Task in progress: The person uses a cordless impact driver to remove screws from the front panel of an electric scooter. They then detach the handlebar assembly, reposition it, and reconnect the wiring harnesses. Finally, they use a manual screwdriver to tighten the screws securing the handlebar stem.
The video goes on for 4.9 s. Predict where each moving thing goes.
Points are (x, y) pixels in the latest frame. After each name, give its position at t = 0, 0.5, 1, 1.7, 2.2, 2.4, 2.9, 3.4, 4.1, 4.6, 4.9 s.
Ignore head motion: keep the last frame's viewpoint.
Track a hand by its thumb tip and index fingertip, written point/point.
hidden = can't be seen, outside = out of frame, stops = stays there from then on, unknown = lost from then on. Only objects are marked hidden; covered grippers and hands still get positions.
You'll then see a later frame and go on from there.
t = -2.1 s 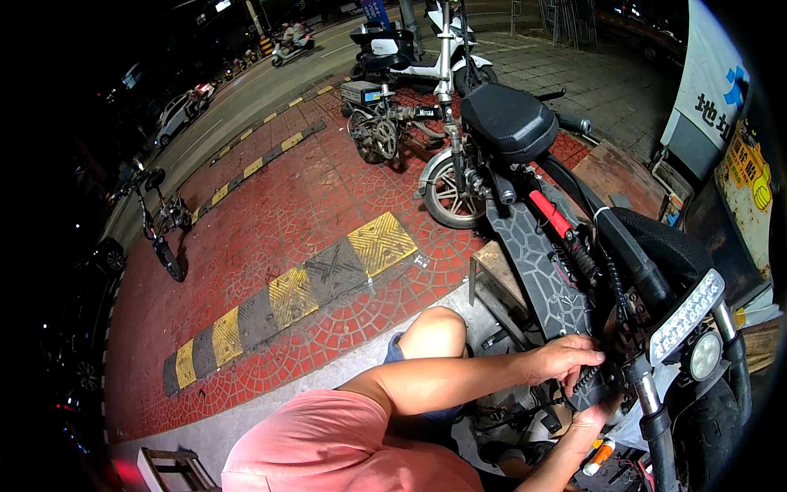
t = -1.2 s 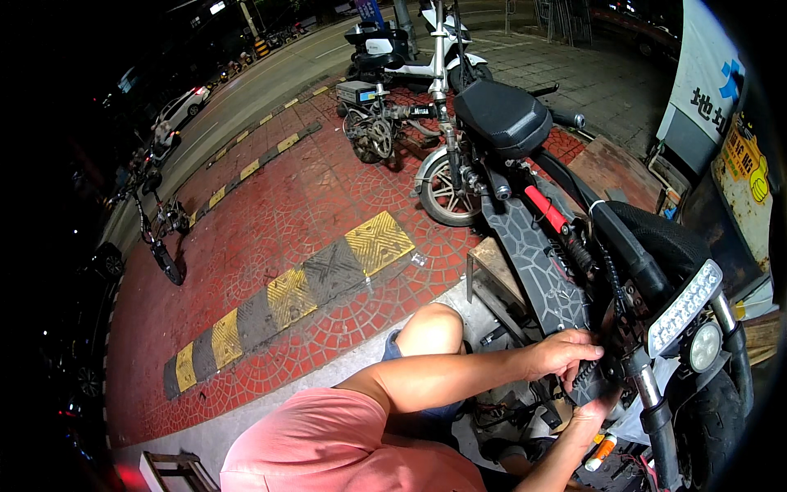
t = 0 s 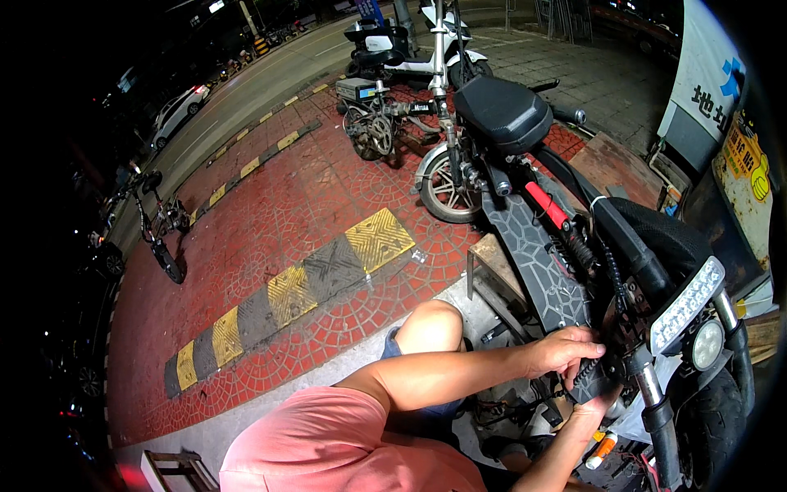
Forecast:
right hand: (625, 357)/(612, 332) (624, 357)/(611, 336) (623, 359)/(612, 335) (624, 360)/(615, 338) (624, 359)/(613, 336) (623, 360)/(613, 337) (625, 358)/(614, 338) (626, 359)/(615, 335) (623, 368)/(614, 349) (613, 390)/(615, 383) (616, 391)/(617, 381)

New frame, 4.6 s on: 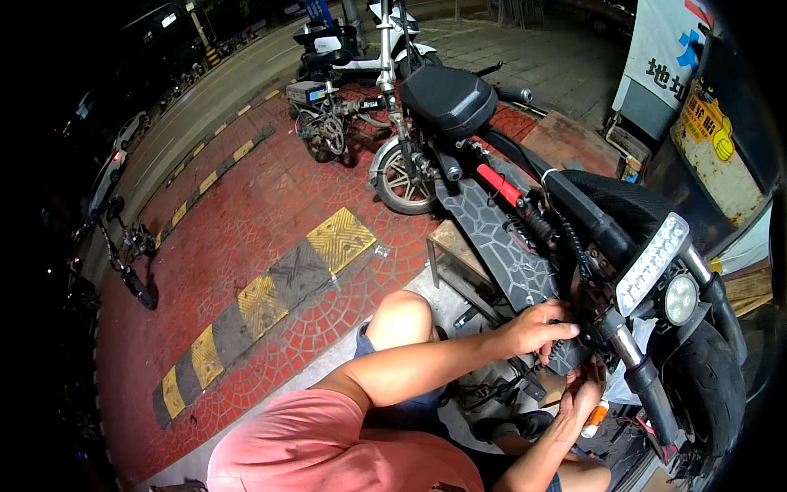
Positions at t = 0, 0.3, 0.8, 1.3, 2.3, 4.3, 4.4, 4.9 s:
right hand: (593, 358)/(594, 351) (596, 359)/(595, 349) (611, 338)/(595, 314) (603, 333)/(588, 313) (607, 332)/(589, 310) (602, 327)/(588, 308) stops

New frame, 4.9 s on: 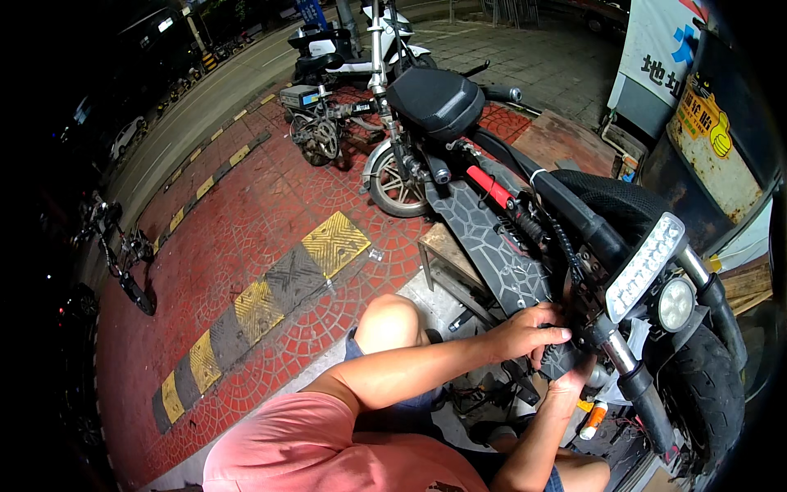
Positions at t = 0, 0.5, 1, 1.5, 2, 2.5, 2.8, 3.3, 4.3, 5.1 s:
left hand: (566, 333)/(574, 332) (566, 333)/(574, 332) (566, 333)/(574, 333) (566, 335)/(573, 335) (567, 337)/(571, 333) (566, 336)/(572, 332) (568, 335)/(572, 332) (567, 335)/(569, 331) (524, 352)/(530, 312) (561, 338)/(551, 315)
right hand: (597, 330)/(583, 313) (598, 329)/(582, 311) (599, 329)/(584, 311) (599, 329)/(583, 310) (599, 333)/(589, 315) (600, 332)/(588, 314) (601, 333)/(588, 315) (602, 335)/(587, 313) (620, 363)/(607, 347) (527, 398)/(525, 405)

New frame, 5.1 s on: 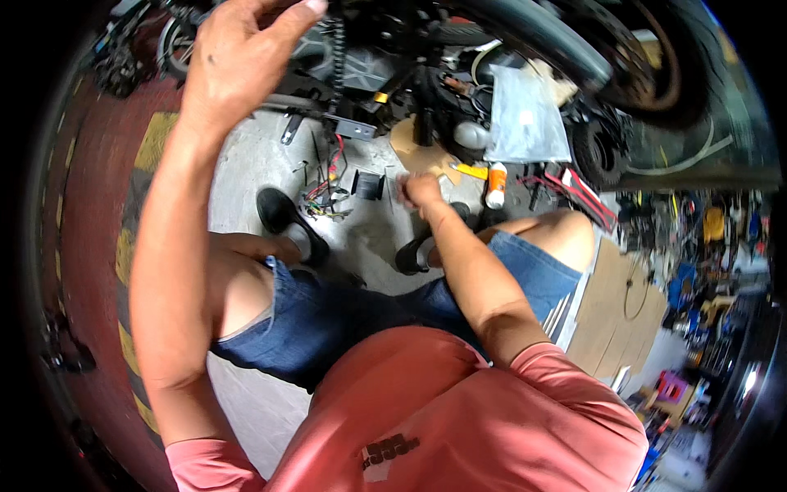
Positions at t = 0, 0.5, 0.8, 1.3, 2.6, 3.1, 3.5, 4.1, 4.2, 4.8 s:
long silver hex key: hidden hidden hidden (427, 80) (442, 47) (445, 55) (439, 83) (418, 87) (418, 88) (419, 94)
left hand: (310, 12)/(301, 11) (312, 128)/(298, 119) (355, 125)/(335, 127) (400, 122)/(386, 120) (391, 114)/(371, 101) (392, 115)/(372, 101) (395, 115)/(375, 105) (373, 82)/(367, 89) (367, 81)/(362, 89) (305, 94)/(303, 100)
right hand: (396, 179)/(399, 189) (380, 205)/(393, 207) (385, 205)/(390, 210) (435, 109)/(429, 110) (465, 60)/(458, 52) (463, 70)/(454, 62) (450, 76)/(440, 70) (395, 110)/(401, 72) (389, 112)/(400, 78) (395, 190)/(388, 200)

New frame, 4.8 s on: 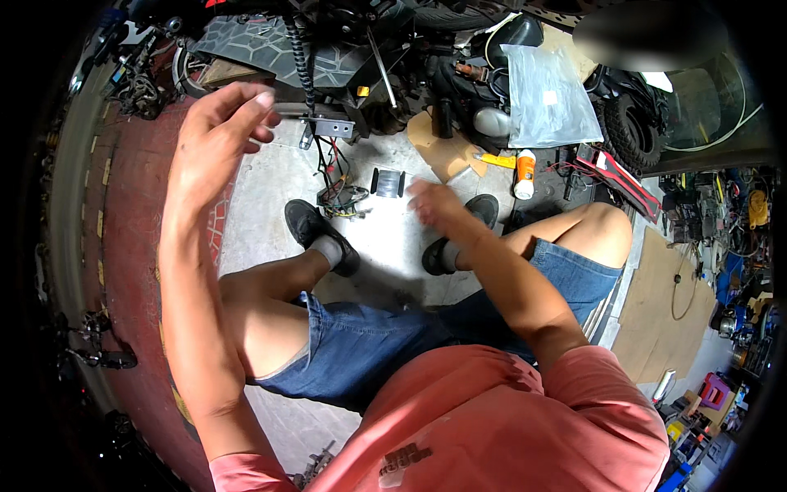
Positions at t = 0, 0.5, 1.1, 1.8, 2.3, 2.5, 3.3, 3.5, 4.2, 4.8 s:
long silver hex key: (382, 71) (382, 71) (382, 71) (382, 71) (382, 71) (382, 71) (382, 71) (384, 72) (404, 70) (379, 61)
small metal wrench: hidden hidden hidden hidden (596, 242) (686, 246) hidden hidden (371, 64) hidden
left hand: (265, 99)/(273, 104) (249, 152)/(249, 148) (244, 65)/(248, 64) (210, 64)/(221, 68) (344, 69)/(339, 70) (369, 68)/(372, 46) (375, 106)/(370, 44) (376, 110)/(372, 44) (399, 96)/(386, 42) (367, 71)/(366, 48)
right hand: (412, 184)/(407, 195) (385, 262)/(394, 255) (684, 214)/(673, 194) (562, 254)/(566, 251) (611, 246)/(610, 252) (685, 255)/(679, 248) (407, 81)/(390, 68) (396, 79)/(381, 65) (390, 75)/(373, 63) (398, 63)/(380, 60)

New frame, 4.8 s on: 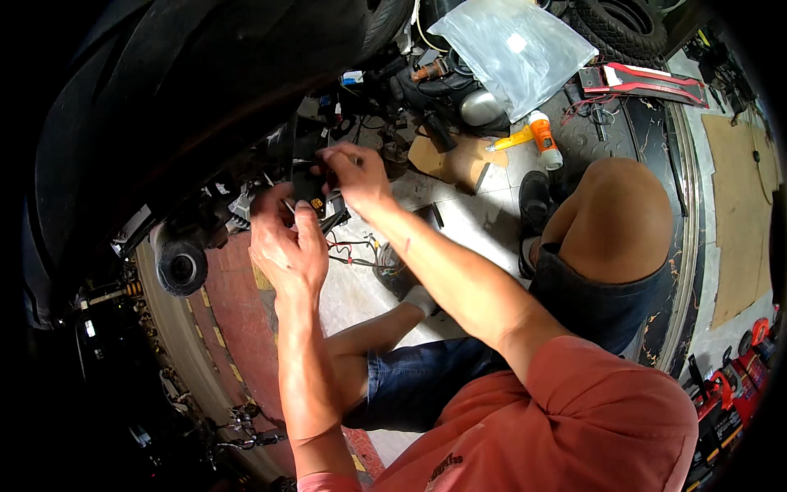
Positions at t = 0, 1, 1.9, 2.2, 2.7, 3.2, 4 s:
long silver hex key: (287, 203) (277, 201) (292, 215) (288, 221) (291, 216) stops
small metal wrench: hidden hidden (317, 135) (316, 153) (310, 175) (316, 146) (311, 155)
left hand: (294, 205)/(281, 185) (285, 195)/(265, 186) (284, 185)/(281, 179) (276, 185)/(282, 187) (271, 185)/(285, 194) stops
right hand: (329, 151)/(318, 157) (333, 154)/(321, 159) (321, 121)/(313, 137) (334, 135)/(324, 145) (325, 178)/(316, 177) (335, 114)/(329, 130) (327, 121)/(319, 135)

